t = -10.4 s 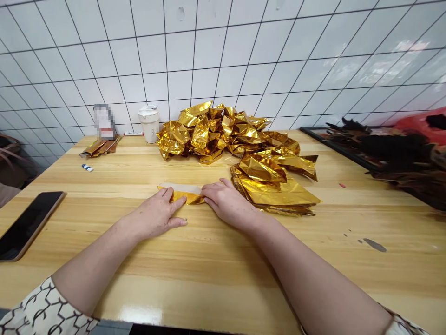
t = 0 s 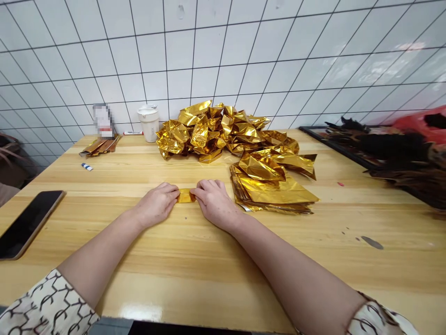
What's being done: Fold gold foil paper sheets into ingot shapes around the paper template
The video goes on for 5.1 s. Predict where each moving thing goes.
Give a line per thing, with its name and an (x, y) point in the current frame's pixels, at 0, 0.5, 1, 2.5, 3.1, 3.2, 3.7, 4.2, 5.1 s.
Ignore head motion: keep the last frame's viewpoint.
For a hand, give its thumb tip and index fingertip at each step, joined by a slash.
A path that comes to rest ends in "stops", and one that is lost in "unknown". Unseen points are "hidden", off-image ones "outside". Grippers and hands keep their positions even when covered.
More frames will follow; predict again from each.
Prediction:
left hand: (175, 198)/(182, 199) (182, 206)/(191, 198) (180, 204)/(182, 203) (171, 198)/(170, 200) (162, 189)/(169, 189) (161, 189)/(167, 188) (173, 196)/(180, 199) (180, 203)/(184, 199) (173, 200)/(172, 204)
right hand: (197, 195)/(190, 198) (192, 197)/(184, 193) (192, 198)/(189, 194) (191, 196)/(194, 196) (195, 189)/(196, 193) (195, 189)/(198, 194) (196, 189)/(201, 193) (184, 201)/(183, 197) (193, 197)/(197, 200)

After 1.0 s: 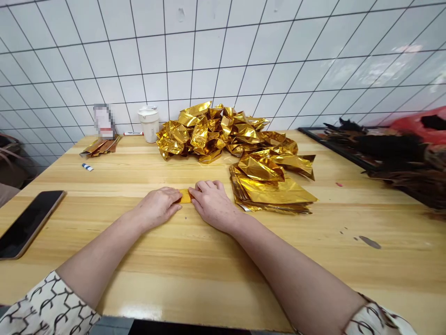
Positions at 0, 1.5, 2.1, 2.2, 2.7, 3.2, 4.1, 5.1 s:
left hand: (180, 204)/(182, 203) (171, 198)/(170, 200) (162, 190)/(169, 189) (162, 189)/(167, 188) (173, 196)/(180, 200) (180, 203)/(184, 200) (173, 200)/(172, 204) (186, 210)/(184, 198)
right hand: (192, 198)/(189, 194) (191, 196)/(194, 196) (195, 189)/(196, 194) (195, 189)/(198, 195) (196, 190)/(201, 193) (184, 201)/(183, 197) (193, 198)/(196, 200) (198, 199)/(202, 202)

